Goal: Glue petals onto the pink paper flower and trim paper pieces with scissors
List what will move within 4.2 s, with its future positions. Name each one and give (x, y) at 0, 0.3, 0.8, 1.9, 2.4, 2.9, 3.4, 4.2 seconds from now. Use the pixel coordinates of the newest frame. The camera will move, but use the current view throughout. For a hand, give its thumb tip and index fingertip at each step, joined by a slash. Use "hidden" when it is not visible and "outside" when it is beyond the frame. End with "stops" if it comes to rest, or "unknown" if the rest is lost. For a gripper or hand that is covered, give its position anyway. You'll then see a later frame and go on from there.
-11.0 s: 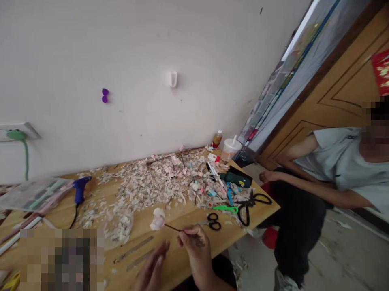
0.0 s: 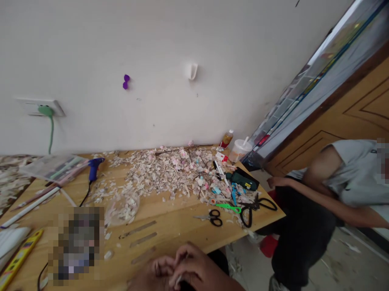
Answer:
small black-handled scissors: (211, 217) (208, 218) (211, 220) (175, 275) (191, 232) (179, 250) stops
small white paper piece: hidden (173, 224) (169, 218) (155, 213) (158, 212) (165, 226) (170, 234) (170, 231)
left hand: (183, 278)/(182, 269) (175, 230)/(171, 224) (172, 220)/(170, 220) (155, 216)/(162, 208) (159, 217)/(159, 217) (167, 227)/(167, 229) (176, 236)/(172, 234) (173, 234)/(170, 233)
right hand: (178, 277)/(170, 283) (213, 221)/(205, 215) (217, 225)/(213, 219) outside/(172, 267) (193, 233)/(190, 225) (181, 270)/(180, 252) (182, 264)/(180, 260) (184, 261)/(180, 258)

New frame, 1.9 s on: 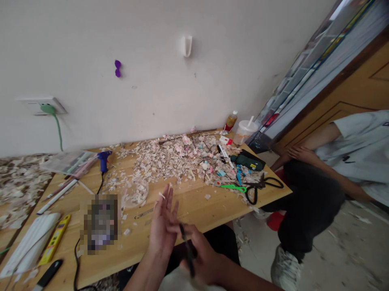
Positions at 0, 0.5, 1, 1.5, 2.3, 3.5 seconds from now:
small black-handled scissors: (187, 245) (200, 212) (191, 227) (187, 223) stops
small white paper piece: (162, 195) (165, 194) (172, 205) (177, 211) stops
left hand: (162, 197)/(168, 190) (166, 199)/(166, 198) (174, 206)/(174, 208) (182, 213)/(179, 212) (180, 211)/(177, 211) (179, 214)/(178, 216)
right hand: (183, 267)/(180, 238) (199, 211)/(197, 204) (190, 241)/(188, 226) (191, 236)/(189, 233) (192, 234)/(188, 231) (196, 232)/(191, 229)

